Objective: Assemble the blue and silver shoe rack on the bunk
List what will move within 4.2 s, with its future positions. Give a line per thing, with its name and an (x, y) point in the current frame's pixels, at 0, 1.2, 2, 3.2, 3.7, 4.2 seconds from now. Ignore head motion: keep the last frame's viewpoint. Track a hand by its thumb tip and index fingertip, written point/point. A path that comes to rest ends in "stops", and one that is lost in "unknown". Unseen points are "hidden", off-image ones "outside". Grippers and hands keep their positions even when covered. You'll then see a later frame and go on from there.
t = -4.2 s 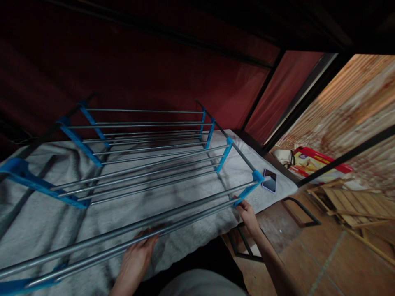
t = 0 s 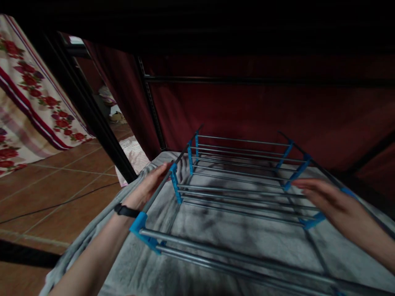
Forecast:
blue and silver shoe rack: (244, 197) (235, 187) (237, 187) hidden (232, 195) (244, 191)
left hand: (168, 165)/(175, 167) (178, 169)/(180, 172) (178, 168)/(181, 172) unknown

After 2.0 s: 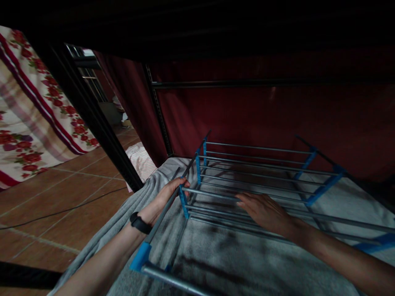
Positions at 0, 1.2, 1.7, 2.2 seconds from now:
blue and silver shoe rack: (253, 206) hidden (244, 208) (258, 205)

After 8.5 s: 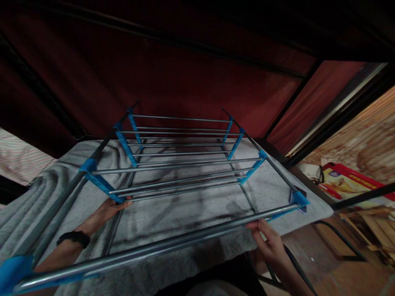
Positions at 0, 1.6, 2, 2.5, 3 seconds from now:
right hand: (254, 232)/(247, 232) (170, 203)/(170, 205) stops

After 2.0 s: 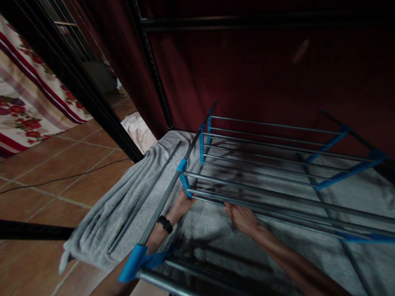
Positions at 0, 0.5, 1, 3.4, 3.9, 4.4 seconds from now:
blue and silver shoe rack: (258, 189) (257, 190) (258, 191) (250, 186) (252, 187) (262, 188)
right hand: (226, 210)/(222, 208) (226, 209)/(222, 209) (226, 208)/(222, 209) (350, 244)/(339, 235) unknown

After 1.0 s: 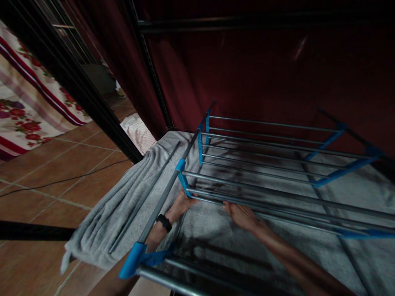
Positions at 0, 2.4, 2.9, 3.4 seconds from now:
blue and silver shoe rack: (256, 189) (249, 184) (251, 185) (260, 187)
right hand: (225, 207)/(222, 208) (348, 240)/(337, 231) unknown

